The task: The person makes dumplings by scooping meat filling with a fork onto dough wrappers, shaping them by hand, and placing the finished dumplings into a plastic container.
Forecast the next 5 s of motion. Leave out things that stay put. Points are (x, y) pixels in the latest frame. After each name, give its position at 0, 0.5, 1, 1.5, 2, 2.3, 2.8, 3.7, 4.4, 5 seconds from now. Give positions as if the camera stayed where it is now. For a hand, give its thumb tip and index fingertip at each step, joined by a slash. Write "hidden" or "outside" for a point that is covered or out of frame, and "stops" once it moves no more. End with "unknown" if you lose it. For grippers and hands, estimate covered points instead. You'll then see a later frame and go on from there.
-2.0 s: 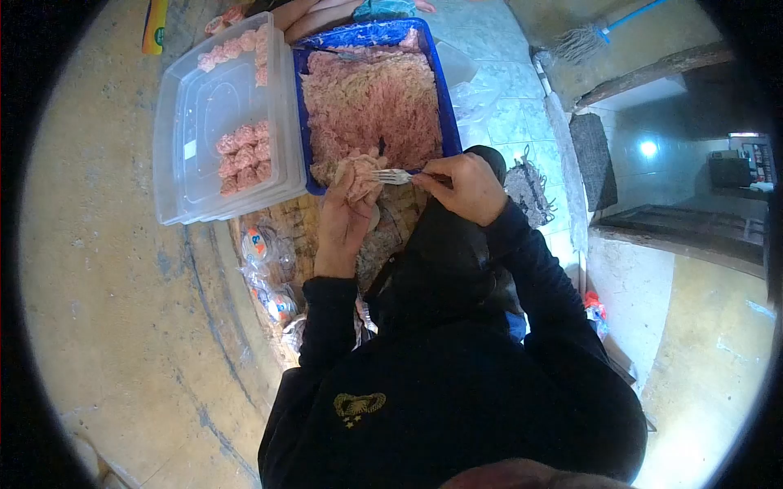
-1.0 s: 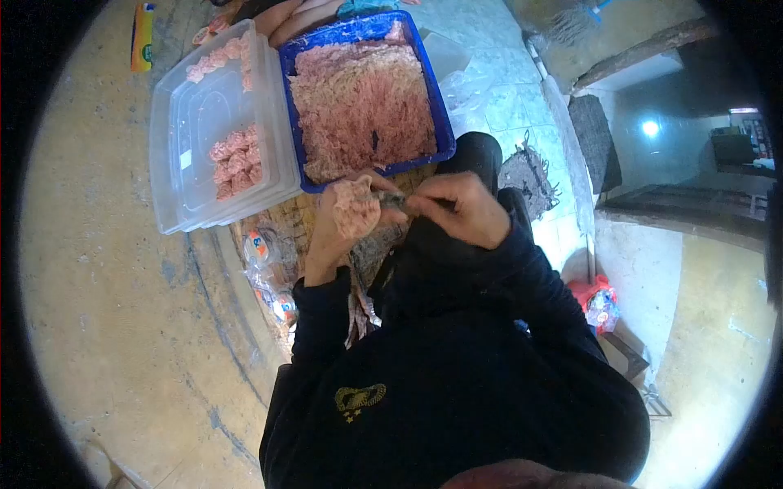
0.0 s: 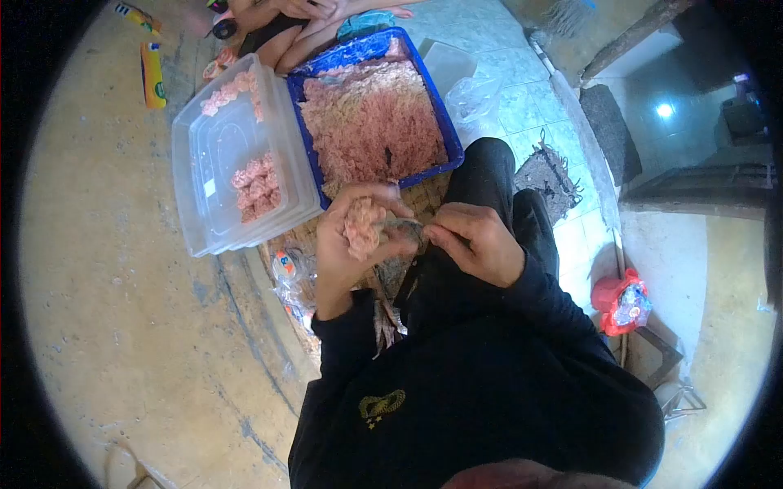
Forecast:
metal fork: (411, 225) (410, 218) (421, 203) (423, 204) (418, 207) (408, 227) (422, 215) (462, 143) (376, 128) (388, 194)
dumpling with pink meat filling: (363, 227) (366, 208) (363, 207) (381, 206) (392, 216) (386, 220) (375, 216) (362, 209) (337, 226) (355, 205)
left hand: (418, 246)/(390, 191) (419, 218)/(386, 200) (396, 216)/(387, 195) (408, 208)/(398, 195) (419, 222)/(404, 212) (418, 234)/(404, 221) (400, 213)/(387, 206) (387, 219)/(377, 195) (361, 222)/(344, 202) (388, 203)/(369, 201)
right hand: (430, 234)/(439, 232) (424, 230)/(431, 230) (435, 211)/(445, 214) (441, 208)/(455, 207) (433, 210)/(448, 211) (425, 221)/(448, 223) (444, 221)/(455, 219) (491, 160)/(486, 147) (382, 126)/(387, 124) (405, 187)/(389, 183)

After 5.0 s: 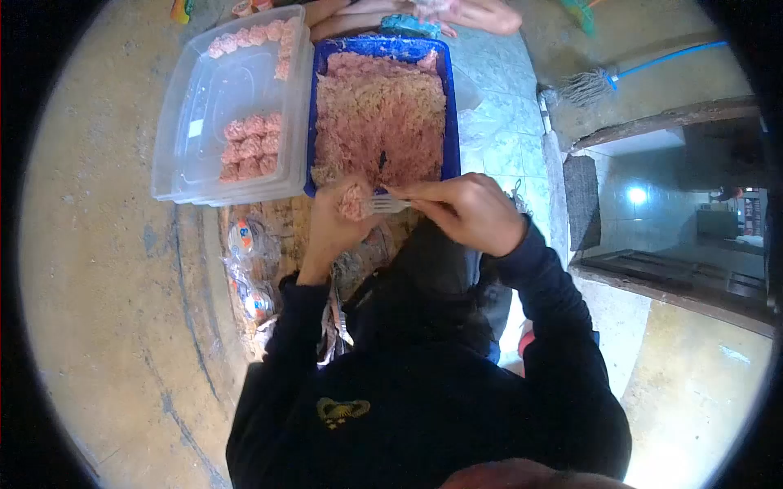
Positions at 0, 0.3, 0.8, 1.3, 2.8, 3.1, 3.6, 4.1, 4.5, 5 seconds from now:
metal fork: (401, 204) (412, 111) (394, 142) (395, 213) (430, 226) (467, 216) (464, 242) (491, 256) (495, 259) (472, 245)
dumpling with pink meat filling: (355, 202) (328, 214) (325, 209) (359, 213) (393, 214) (405, 224) (393, 215) (206, 169) (207, 172) (209, 175)
left hand: (388, 211)/(371, 203) (366, 220)/(354, 213) (348, 211)/(339, 191) (395, 224)/(376, 214) (434, 219)/(426, 200) (441, 257)/(433, 217) (433, 249)/(418, 219) (205, 189)/(215, 167) (199, 192)/(218, 167) (262, 183)/(262, 154)
right hand: (421, 204)/(406, 194) (421, 114)/(427, 119) (408, 142)/(412, 138) (418, 216)/(404, 203) (457, 240)/(444, 220) (495, 231)/(482, 215) (489, 258)/(481, 238) (506, 267)/(502, 251) (509, 271)/(507, 259) (480, 254)/(482, 252)

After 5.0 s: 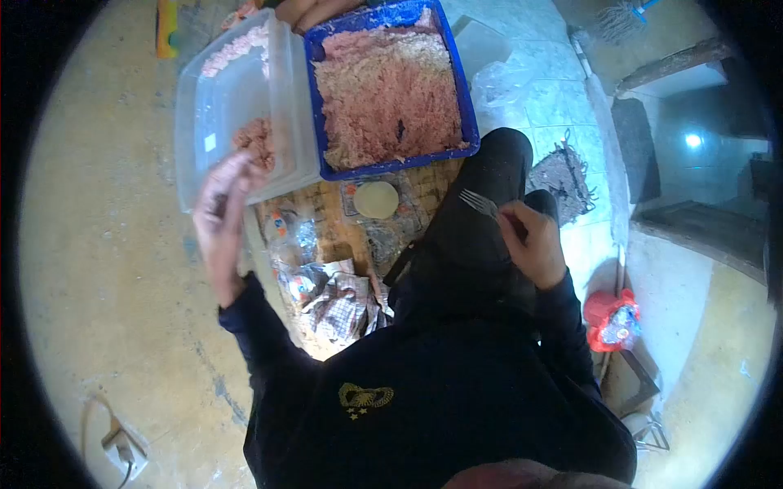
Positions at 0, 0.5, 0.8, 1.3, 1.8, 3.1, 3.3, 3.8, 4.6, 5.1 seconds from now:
metal fork: (491, 209) hidden hidden hidden (350, 161) (340, 152) (341, 161) (348, 176) (424, 162) (482, 151)
round dough wrapper with meat filling: (376, 199) (376, 199) (373, 196) (326, 212) (330, 211) (336, 208) (339, 200) (334, 193) (393, 160) (375, 158)
left hand: (254, 185)/(249, 159) (385, 210)/(383, 196) (380, 202)/(380, 194) (311, 221)/(317, 209) (313, 212)/(322, 204) (315, 203)/(328, 193) (318, 199)/(330, 189) (315, 195)/(326, 179) (386, 153)/(393, 137) (370, 146)/(373, 134)
right hand: (501, 219)/(503, 216) (342, 110)/(348, 109) (349, 135)/(355, 132) (357, 149)/(359, 146) (353, 162)/(366, 157) (350, 148)/(353, 147) (350, 159)/(352, 157) (367, 190)/(351, 174) (439, 180)/(441, 171) (489, 158)/(496, 163)

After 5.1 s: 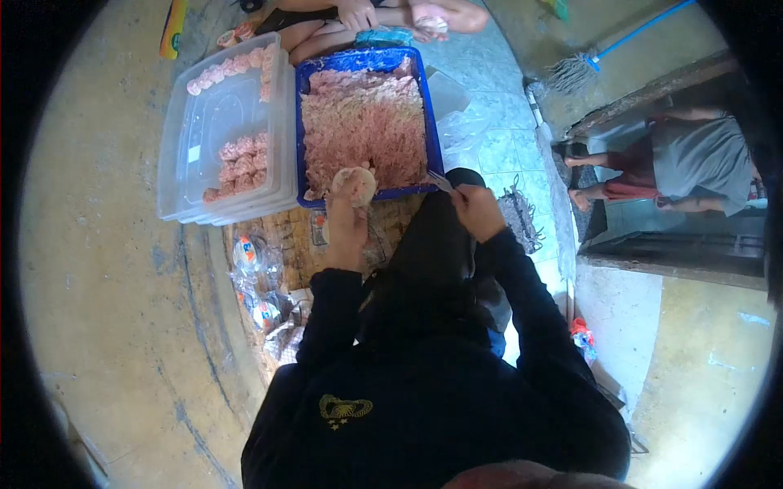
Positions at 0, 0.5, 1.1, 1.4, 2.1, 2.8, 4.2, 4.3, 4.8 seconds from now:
metal fork: (447, 186) (400, 196) (385, 165) (403, 183) (385, 193) (385, 219) (383, 215) (373, 214) (393, 219)
round dough wrapper with meat filling: (354, 187) (354, 192) (351, 153) (334, 177) (347, 184) (351, 208) (344, 212) (344, 209) (354, 212)
left hand: (352, 174)/(353, 165) (343, 184)/(359, 172) (308, 164)/(339, 135) (364, 194)/(357, 169) (409, 216)/(379, 157) (395, 241)/(389, 166) (367, 221)/(364, 206) (367, 222)/(361, 207) (378, 219)/(375, 207)
right hand: (453, 192)/(458, 197) (410, 201)/(411, 199) (400, 177)/(403, 179) (415, 194)/(419, 200) (401, 207)/(400, 207) (407, 227)/(410, 225) (399, 222)/(411, 226) (390, 220)/(403, 222) (408, 224)/(424, 229)

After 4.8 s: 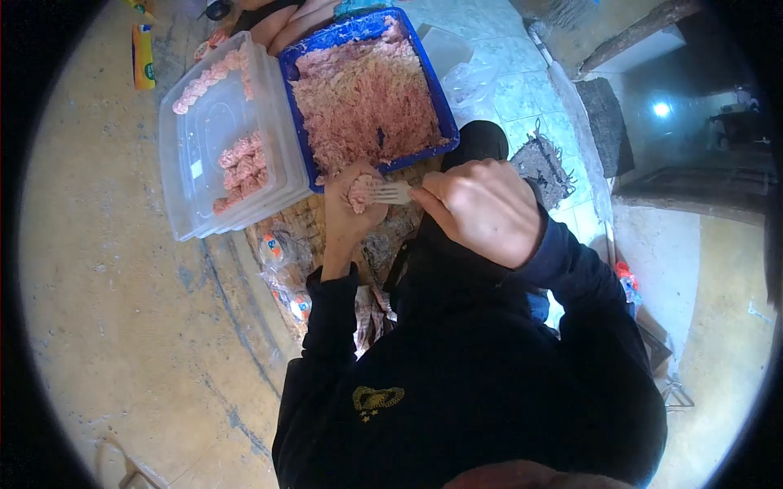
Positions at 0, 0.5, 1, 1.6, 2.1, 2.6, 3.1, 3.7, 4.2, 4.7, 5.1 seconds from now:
metal fork: (403, 193) (405, 189) (430, 180) (409, 165) (472, 153) (430, 169) (420, 179) (430, 176) (434, 177) (471, 201) (459, 208)
round dough wrapper with meat filling: (363, 192) (374, 195) (350, 178) (372, 165) (371, 165) (384, 181) (383, 182) (387, 181) (383, 180) (188, 183) (195, 187)
left hand: (392, 194)/(385, 182) (414, 200)/(396, 186) (390, 170)/(373, 165) (394, 158)/(384, 132) (392, 164)/(387, 157) (417, 183)/(406, 171) (408, 185)/(395, 165) (416, 184)/(411, 159) (411, 198)/(403, 167) (185, 200)/(175, 165) (202, 202)/(202, 179)
right hand: (420, 196)/(440, 198) (424, 193)/(446, 196) (448, 187)/(465, 191) (424, 171)/(430, 176) (499, 175)/(488, 151) (451, 179)/(459, 178) (441, 188)/(448, 185) (452, 190)/(470, 194) (452, 186)/(462, 186) (483, 209)/(488, 214) (472, 213)/(477, 216)

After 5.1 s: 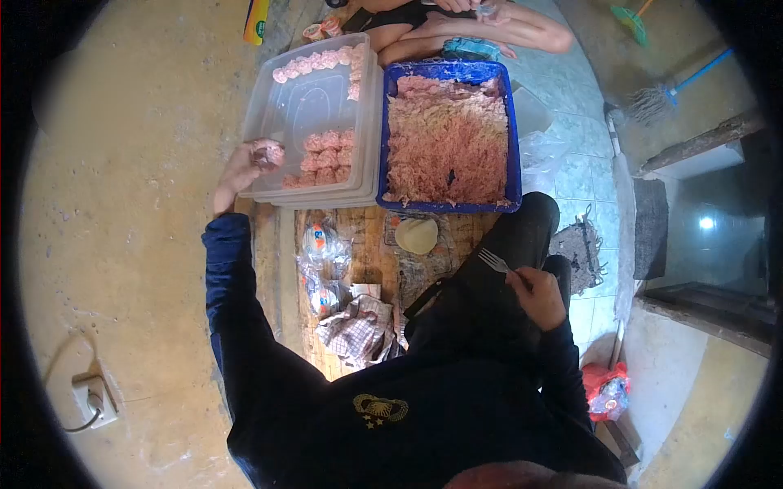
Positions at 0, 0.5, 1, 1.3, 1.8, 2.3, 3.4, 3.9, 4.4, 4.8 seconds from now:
metal fork: (502, 265) (484, 240) hidden hidden hidden (412, 180) hidden (422, 188) (418, 196) (410, 202)
round dough wrapper with meat filling: (272, 154) (294, 164) stops
round dough wrapper: (416, 235) (416, 235) (416, 235) (417, 236) (393, 243) (387, 234) (378, 235) (392, 237) (400, 221) (399, 222)
left hand: (273, 170)/(282, 150) (281, 182)/(303, 161) (419, 256)/(427, 242) (422, 244)/(424, 236) (376, 236)/(389, 230) (371, 231)/(382, 226) (377, 238)/(379, 230) (387, 228)/(393, 222) (387, 211)/(397, 205) (382, 215)/(394, 208)
right hand: (512, 273)/(514, 278) (495, 247)/(496, 244) (404, 176)/(408, 175) (416, 163)/(421, 162) (404, 182)/(406, 178) (412, 190)/(416, 183) (412, 195)/(414, 195) (432, 190)/(432, 188) (425, 204)/(425, 201) (420, 210)/(418, 204)

